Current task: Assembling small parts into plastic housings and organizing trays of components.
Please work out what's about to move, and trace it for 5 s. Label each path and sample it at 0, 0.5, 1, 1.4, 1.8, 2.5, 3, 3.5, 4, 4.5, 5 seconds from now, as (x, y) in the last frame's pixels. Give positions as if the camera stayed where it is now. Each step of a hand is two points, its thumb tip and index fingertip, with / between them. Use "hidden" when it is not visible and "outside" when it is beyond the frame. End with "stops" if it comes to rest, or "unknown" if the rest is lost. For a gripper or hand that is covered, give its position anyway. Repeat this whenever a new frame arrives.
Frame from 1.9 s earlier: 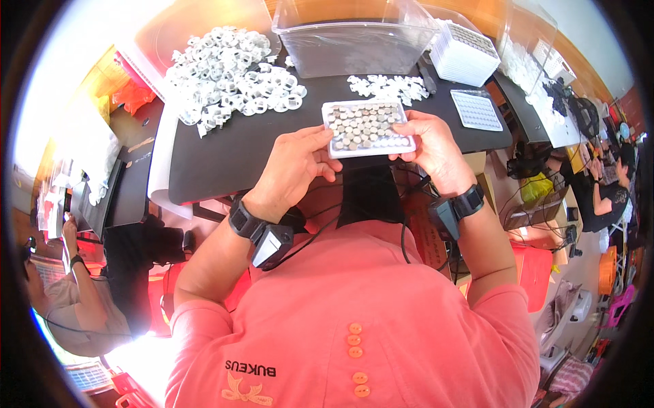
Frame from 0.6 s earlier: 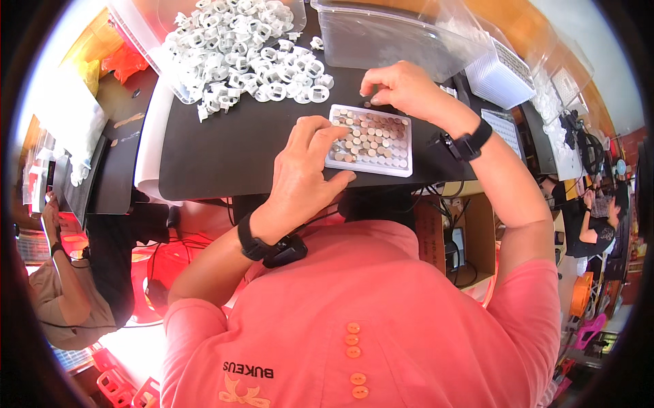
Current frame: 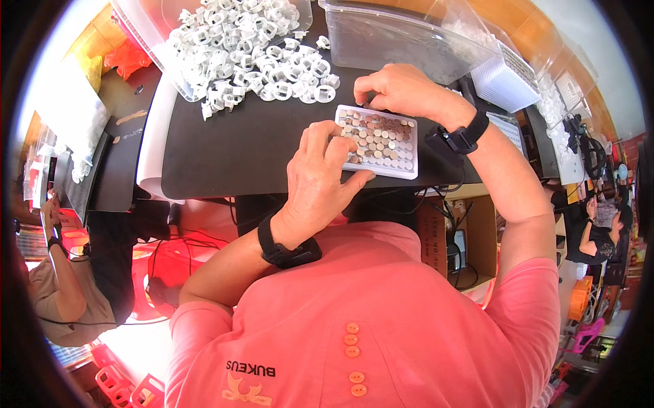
white tray of button cells: (375, 142) (376, 140) (382, 128) stops
left hand: (362, 173)/(353, 146) (364, 172)/(355, 147) (371, 157)/(366, 136) (504, 213)/(494, 164) (478, 239)/(479, 204) outside (314, 15)/(323, 12) (193, 140)/(193, 132) (215, 139)/(214, 130) unknown
right hand: (376, 104)/(368, 101) (379, 98)/(379, 89) (415, 122)/(415, 114) (502, 27)/(497, 25) (543, 47)/(543, 54) (293, 211)/(320, 148) (266, 257)/(291, 198) (468, 85)/(472, 62) (461, 40)/(472, 40) (628, 164)/(622, 146) unknown

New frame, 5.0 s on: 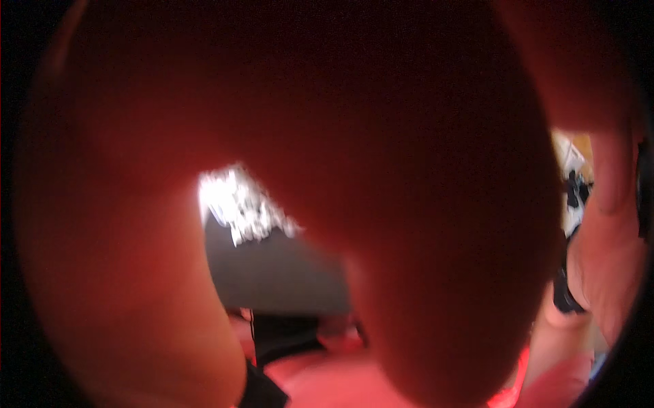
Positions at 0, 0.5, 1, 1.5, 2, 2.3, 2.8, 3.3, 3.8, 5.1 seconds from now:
round white plastic housing: hidden hidden hidden (358, 247) (349, 261) (339, 260) (340, 268) (353, 259) (357, 260) (341, 227)
silver button cell: hidden hidden (427, 260) (372, 244) hidden hidden hidden hidden hidden hidden
small stack of silver button cells: hidden hidden hidden hidden hidden hidden hidden hidden (401, 240) (330, 283)
left hand: (263, 244)/outside (404, 220)/(389, 131) (330, 210)/(331, 204) (353, 244)/(352, 238) (337, 257)/(344, 255) (323, 254)/(333, 251) (329, 272)/(342, 260) (341, 262)/(348, 252) (346, 263)/(352, 254) (325, 226)/(339, 222)
right hand: (431, 3)/(431, 4) (545, 154)/(542, 146) (429, 268)/(431, 261) (375, 253)/(378, 245) (358, 253)/(359, 253) (353, 254)/(359, 258) (345, 261)/(349, 265) (411, 234)/(412, 232) (409, 243)/(406, 236) (334, 290)/(337, 282)

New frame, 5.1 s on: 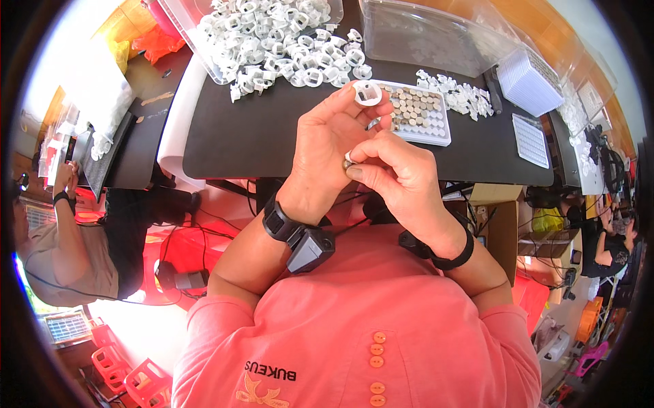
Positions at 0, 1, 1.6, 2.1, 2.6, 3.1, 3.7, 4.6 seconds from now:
round white plastic housing: (368, 93) (377, 132) (377, 138) (381, 147) (380, 147) (385, 152) stops
small stack of silver button cells: (348, 161) (382, 129) (383, 140) (387, 148) (386, 148) (390, 149) (388, 154) (391, 155)
left hand: (348, 89)/(366, 87) (362, 125)/(377, 117) (362, 132)/(373, 125) (372, 140)/(378, 133) (369, 136)/(378, 134) (376, 139)/(384, 139) stops
right hand: (353, 171)/(357, 161) (387, 134)/(391, 129) (387, 152)/(390, 146) (387, 159)/(392, 152) (386, 162)/(389, 158) (394, 152)/(399, 149) (390, 164)/(395, 162) (386, 166)/(391, 165)

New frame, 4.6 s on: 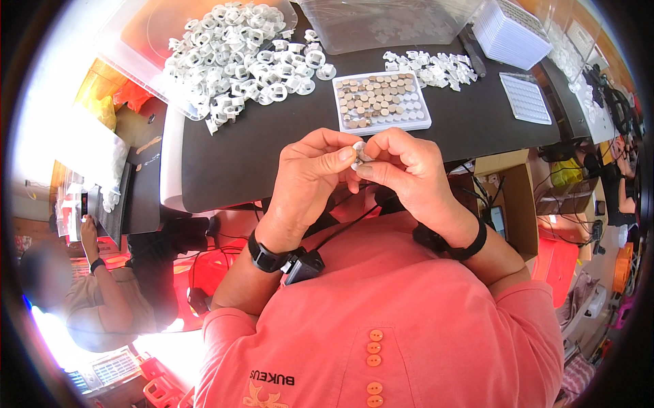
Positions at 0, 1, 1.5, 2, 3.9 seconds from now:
right hand: (362, 168)/(368, 164) (369, 163)/(374, 156) (360, 158)/(369, 158) (360, 149)/(366, 148) (409, 110)/(405, 108)

